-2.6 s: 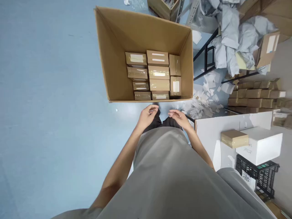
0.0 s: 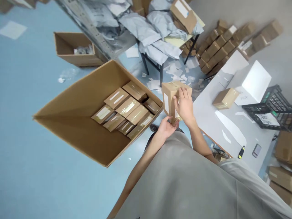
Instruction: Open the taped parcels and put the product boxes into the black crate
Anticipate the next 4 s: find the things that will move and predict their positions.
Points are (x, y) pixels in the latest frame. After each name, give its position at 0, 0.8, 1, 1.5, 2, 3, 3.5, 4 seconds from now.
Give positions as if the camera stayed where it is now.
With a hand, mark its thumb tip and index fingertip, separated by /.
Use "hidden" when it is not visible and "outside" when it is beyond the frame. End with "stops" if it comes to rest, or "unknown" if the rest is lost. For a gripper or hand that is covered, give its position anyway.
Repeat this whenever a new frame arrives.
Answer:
taped cardboard parcel with wide white label: (175, 99) (213, 119) (216, 117) stops
brown taped cardboard parcel: (135, 91) (135, 91) (135, 91) (135, 91) (135, 91) (135, 95) (128, 95) (144, 83)
left hand: (173, 118)/(174, 115) (211, 120)/(212, 120) (211, 114)/(211, 114) (158, 112)/(156, 112) (138, 106)/(137, 105) (142, 98)/(141, 99) unknown
right hand: (174, 96)/(175, 87) (215, 109)/(217, 105) (203, 103)/(203, 98) (155, 105)/(154, 101) (137, 98)/(137, 96) unknown

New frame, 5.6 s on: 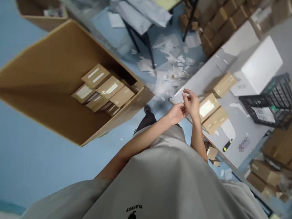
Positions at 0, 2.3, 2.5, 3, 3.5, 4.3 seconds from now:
brown taped cardboard parcel: (122, 96) (73, 63) (153, 77) (243, 149) (221, 129) (224, 128)
left hand: (185, 106)/(184, 103) (92, 92)/(50, 76) (145, 105)/(132, 82) (224, 164)/(220, 150) (218, 147)/(215, 141) (168, 104)/(168, 100)

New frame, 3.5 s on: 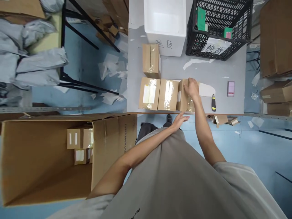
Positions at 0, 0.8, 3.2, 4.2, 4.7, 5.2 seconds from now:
taped cardboard parcel with narrow label: (88, 138) (88, 138) (92, 145) (71, 121) (223, 107) (202, 99)
left hand: (189, 117)/(187, 112) (98, 123)/(98, 119) (89, 151)/(90, 152) (55, 147)/(18, 126) (206, 99)/(215, 82) (198, 88)/(201, 82)
right hand: (184, 85)/(186, 81) (102, 125)/(102, 123) (89, 136)/(92, 130) (121, 125)/(129, 107) (240, 130)/(237, 121) (202, 114)/(198, 113)

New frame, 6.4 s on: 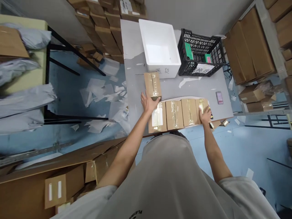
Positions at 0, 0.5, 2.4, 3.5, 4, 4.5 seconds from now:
taped cardboard parcel with wide white label: (157, 117) (157, 117) (152, 117) (155, 86) (154, 86) (157, 85)
brown taped cardboard parcel: (174, 114) (174, 114) (171, 124) (173, 92) (174, 83) (174, 83)
brown taped cardboard parcel: (189, 113) (189, 113) (188, 119) (188, 85) (189, 81) (189, 81)
taped cardboard parcel with narrow label: (203, 110) (201, 109) (200, 110) (199, 79) (199, 80) (201, 80)
small taped parcel with white labels: (153, 86) (152, 83) (174, 78) (174, 78) (174, 78) (178, 85)
left hand: (159, 99)/(146, 91) (160, 91)/(147, 84) (146, 114)/(148, 118) (148, 88)/(151, 92) (154, 83)/(152, 84) (165, 91)/(163, 89)

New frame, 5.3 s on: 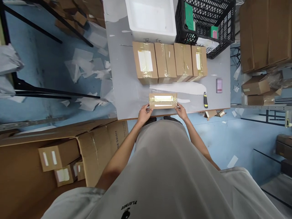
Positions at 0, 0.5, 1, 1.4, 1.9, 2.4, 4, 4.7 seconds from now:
small taped parcel with white labels: (163, 101) (164, 101) (163, 100) (171, 98) (170, 100) (175, 102) stops
left hand: (153, 109)/(151, 104) (154, 113)/(152, 104) (155, 110)/(153, 101) (159, 102)/(158, 103) (158, 102)/(160, 106) (164, 103)/(161, 103) unknown
right hand: (173, 106)/(174, 102) (170, 108)/(175, 102) (170, 109)/(170, 105) (181, 103)/(179, 103) (182, 107)/(179, 104) (186, 101)/(187, 106) (185, 106)/(183, 105) (185, 99)/(185, 103)

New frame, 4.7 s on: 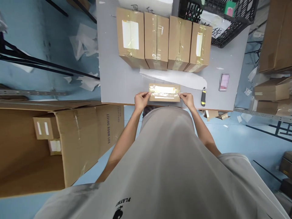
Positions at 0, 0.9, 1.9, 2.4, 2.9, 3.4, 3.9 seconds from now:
small taped parcel with white labels: (164, 93) (166, 91) (162, 97) (172, 98) (169, 97) (164, 93) (178, 95)
left hand: (151, 92)/(150, 94) (153, 101)/(154, 97) (150, 96)/(149, 95) (158, 94)/(155, 94) (163, 95)/(161, 93) (157, 92)/(153, 91) (165, 92)/(163, 94)
right hand: (176, 92)/(178, 98) (180, 101)/(177, 98) (174, 95)/(177, 102) (188, 96)/(189, 98) (174, 98)/(176, 94) (172, 93)/(169, 92) (192, 93)/(193, 89)

